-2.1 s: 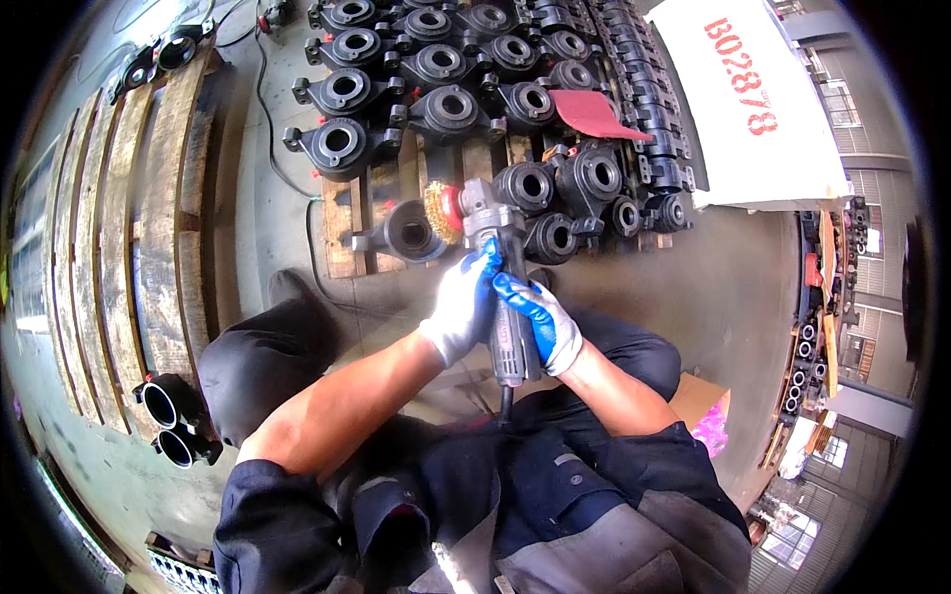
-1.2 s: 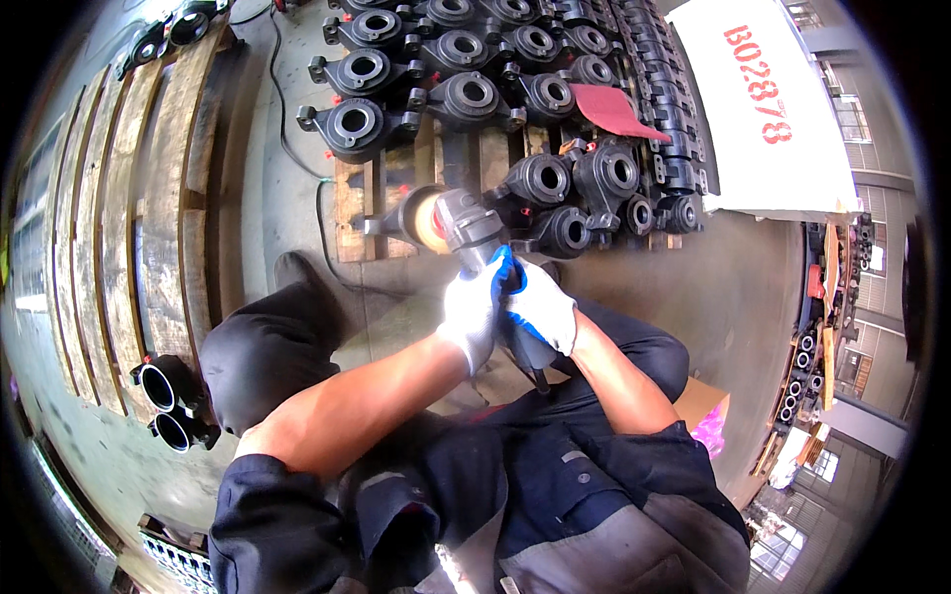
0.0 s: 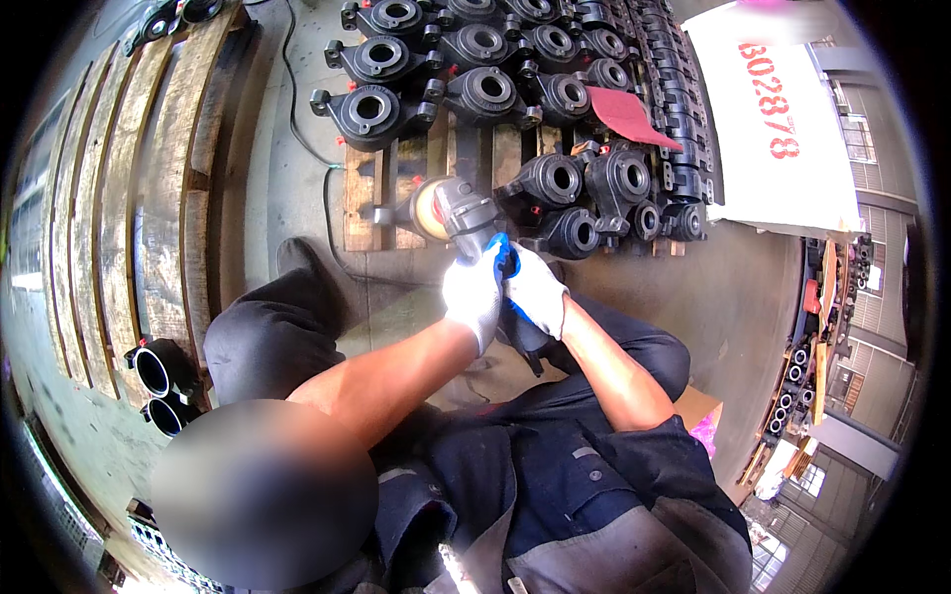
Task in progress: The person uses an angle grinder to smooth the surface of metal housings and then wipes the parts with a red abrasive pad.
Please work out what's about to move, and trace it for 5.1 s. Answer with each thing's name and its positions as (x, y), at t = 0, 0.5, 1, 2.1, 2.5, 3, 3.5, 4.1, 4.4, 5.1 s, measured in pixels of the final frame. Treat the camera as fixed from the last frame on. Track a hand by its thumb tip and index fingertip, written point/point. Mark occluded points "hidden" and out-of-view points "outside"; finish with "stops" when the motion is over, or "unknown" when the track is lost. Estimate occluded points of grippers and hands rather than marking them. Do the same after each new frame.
angle grinder with wire brush: (478, 245) (486, 243) (547, 221) (509, 220) (535, 195) (589, 131) (584, 127) (565, 128) (568, 127) (572, 135)
black metal housing: (407, 212) (407, 212) (407, 212) (407, 212) (407, 212) (407, 212) (407, 212) (407, 212) (407, 212) (444, 210)
left hand: (500, 240)/(499, 247) (496, 235)/(500, 240) (521, 198)/(544, 212) (504, 207)/(507, 204) (527, 194)/(544, 205) (581, 297)/(575, 275) (585, 301)/(579, 285) (593, 307)/(584, 289) (590, 307)/(582, 289) (599, 310)/(591, 306)
right hand: (487, 266)/(474, 257) (484, 268)/(477, 253) (538, 252)/(527, 221) (523, 258)/(512, 219) (539, 271)/(518, 232) (566, 173)/(607, 156) (557, 166)/(605, 147) (563, 183)/(583, 145) (563, 181)/(588, 145) (496, 239)/(505, 225)

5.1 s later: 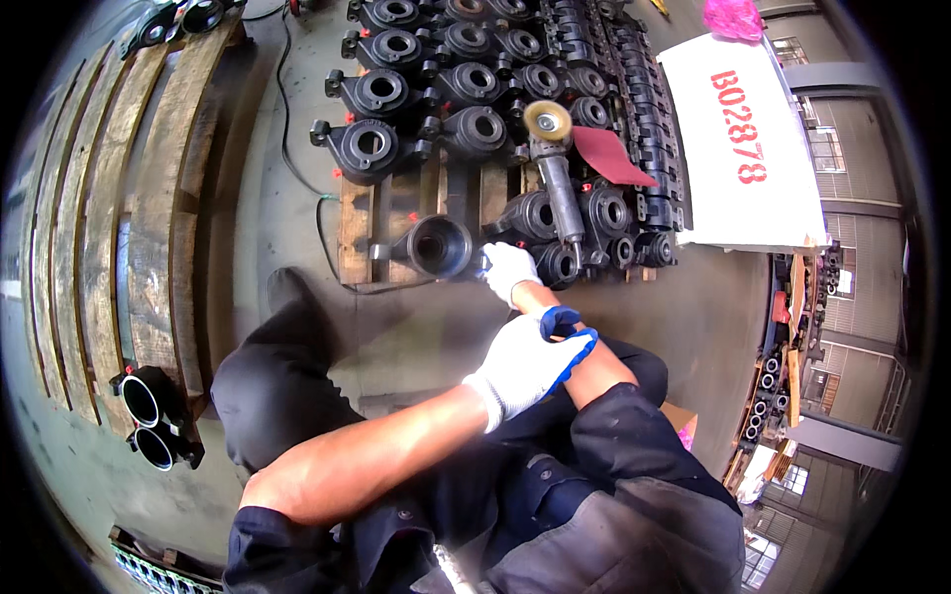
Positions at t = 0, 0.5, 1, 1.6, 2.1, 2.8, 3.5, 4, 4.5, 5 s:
black metal housing: (437, 248) (415, 246) (410, 250) (380, 243) (349, 268) (351, 261) (395, 240) (402, 240) (404, 237) (422, 246)
left hand: (588, 337)/(578, 334) (583, 333)/(573, 325) (592, 335)/(578, 338) (631, 366)/(620, 325) (623, 395)/(616, 347) (623, 386)/(613, 341) (618, 378)/(606, 335) stops
right hand: (479, 271)/(485, 258) (456, 279)/(472, 279) (449, 269)/(467, 276) (434, 277)/(453, 271) (427, 306)/(425, 295) (444, 283)/(451, 271) (465, 241)/(459, 255) (479, 223)/(452, 250) (472, 231)/(452, 245) (484, 252)/(478, 266)

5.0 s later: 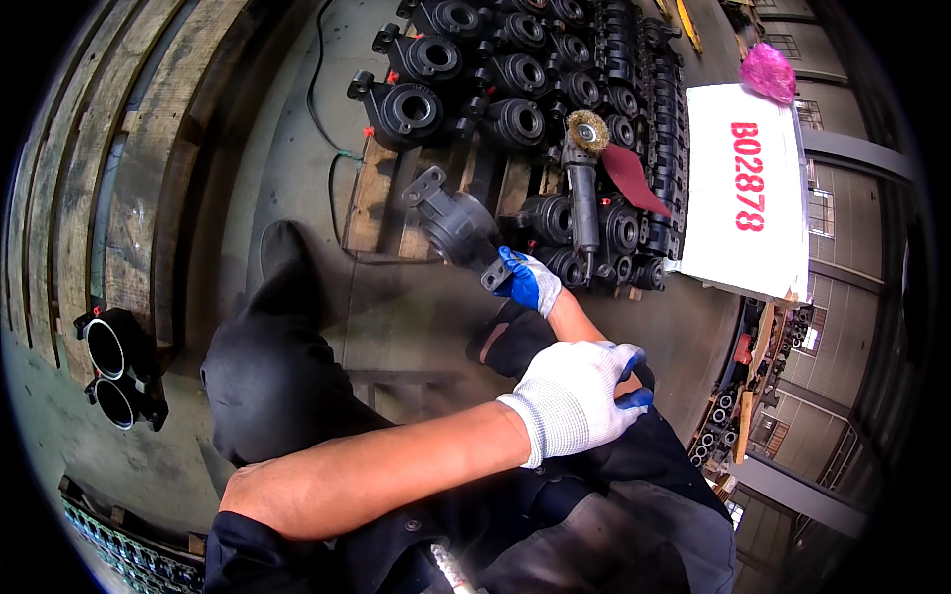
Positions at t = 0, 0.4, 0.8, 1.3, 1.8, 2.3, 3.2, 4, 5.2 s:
black metal housing: (458, 227) (454, 219) (462, 208) (476, 194) (463, 196) (378, 231) (395, 217) stops
left hand: (642, 396)/(631, 358) (642, 395)/(630, 355) (645, 401)/(635, 367) (646, 407)/(638, 373) (641, 396)/(634, 359) (631, 396)/(624, 357) (640, 396)/(629, 354) (673, 400)/(657, 363) (649, 386)/(640, 339)
right hand: (503, 244)/(492, 257) (503, 230)/(478, 232) (516, 220)/(504, 232) (518, 224)/(500, 241) (506, 230)/(484, 241) (421, 278)/(434, 262) (438, 252)/(447, 236) (444, 255)/(449, 235) (615, 208)/(648, 188)

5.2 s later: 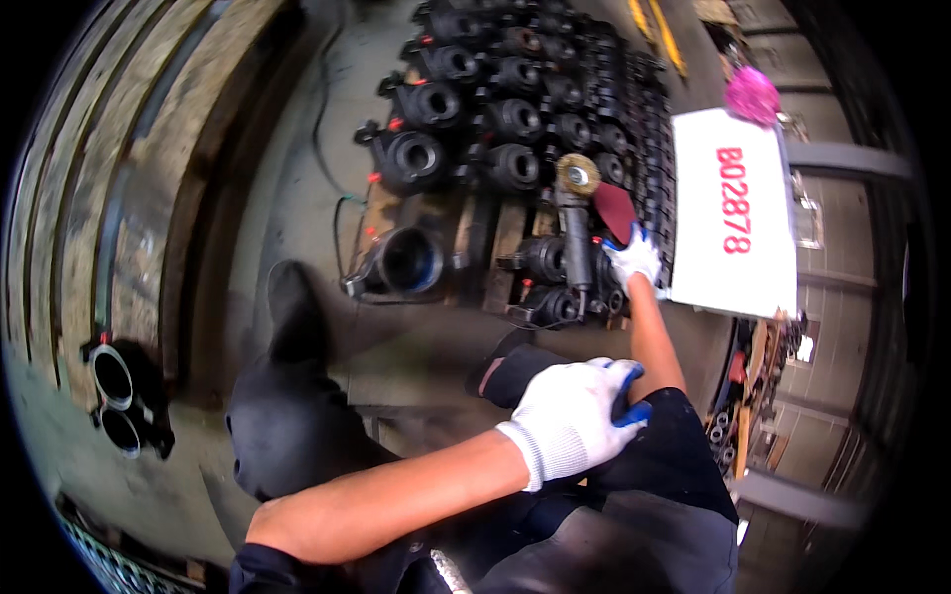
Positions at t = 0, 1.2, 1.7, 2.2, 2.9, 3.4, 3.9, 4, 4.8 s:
red abrasive pad: (615, 212) (598, 379) (591, 301) (566, 321) (583, 375) (572, 382) (558, 347) (530, 342) (524, 325)
left hand: (639, 415)/(631, 373) (636, 367)/(609, 302) (584, 312)/(572, 257) (590, 338)/(551, 259) (581, 340)/(553, 281) (570, 359)/(555, 318) (554, 358)/(529, 349) (527, 346)/(510, 347) (432, 283)/(416, 261)
right hand: (607, 244)/(639, 223) (643, 332)/(631, 302) (675, 321)/(611, 261) (540, 366)/(556, 296) (610, 338)/(604, 308) (606, 382)/(589, 330) (558, 347)/(567, 313) (529, 359)/(541, 314) (505, 302)/(522, 280)

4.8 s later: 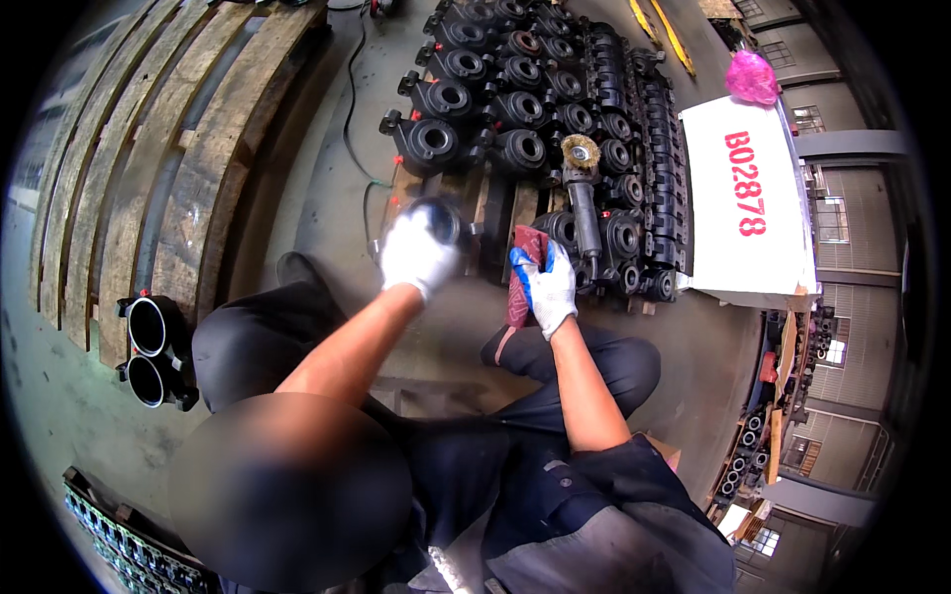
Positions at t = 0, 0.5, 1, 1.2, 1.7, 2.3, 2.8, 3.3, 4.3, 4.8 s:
red abrasive pad: (525, 270) (514, 299) (494, 259) (470, 221) (456, 222) (502, 217) (488, 227) (496, 229) (466, 226) (456, 229)
left hand: (439, 238)/(425, 220) (390, 248)/(379, 246) (449, 253)/(425, 250) (452, 242)/(434, 242) (454, 238)/(434, 241) (454, 240)/(429, 239) (453, 238)/(431, 238) (449, 232)/(426, 227) (449, 242)/(429, 239) (448, 234)/(433, 240)
right hand: (507, 255)/(523, 237) (510, 273)/(512, 261) (486, 237)/(494, 225) (457, 227)/(462, 214) (456, 228)/(460, 214) (487, 219)/(492, 213) (488, 229)/(490, 224) (494, 231)/(499, 222) (444, 210)/(453, 196) (417, 194)/(424, 191)

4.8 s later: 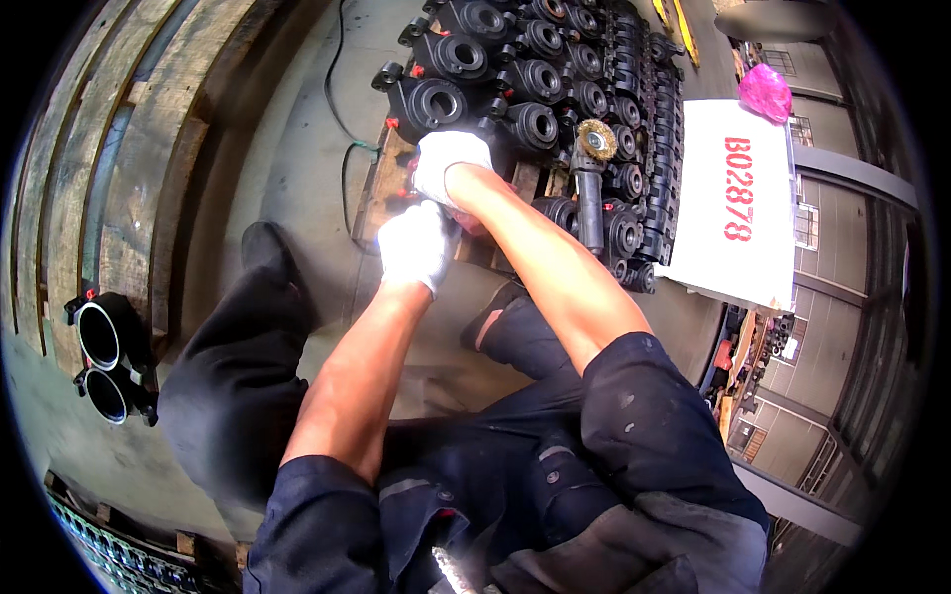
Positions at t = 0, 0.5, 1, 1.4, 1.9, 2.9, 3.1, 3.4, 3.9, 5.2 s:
black metal housing: (435, 202) (451, 201) (429, 209) (451, 233) (456, 237) (445, 232) (436, 233) (415, 234) (419, 196) (426, 194)
red abrasive pad: (461, 215) (520, 239) (454, 218) (456, 181) (515, 144) (572, 279) (587, 267) (620, 273) (646, 283) (649, 274)
left hand: (452, 221)/(433, 224) (454, 235)/(431, 229) (443, 249)/(432, 245) (447, 288)/(441, 280) (447, 289)/(444, 286) (433, 287)/(422, 277) (424, 284)/(405, 275) (401, 283)/(382, 271) (399, 226)/(384, 230) (378, 220)/(360, 219)
right hand: (420, 170)/(427, 165) (491, 216)/(503, 213) (421, 170)/(436, 159) (460, 185)/(450, 176) (465, 191)/(450, 187) (563, 258)/(561, 238) (586, 242)/(587, 218) (626, 246)/(632, 218) (652, 258)/(665, 231) (651, 259)/(668, 233)

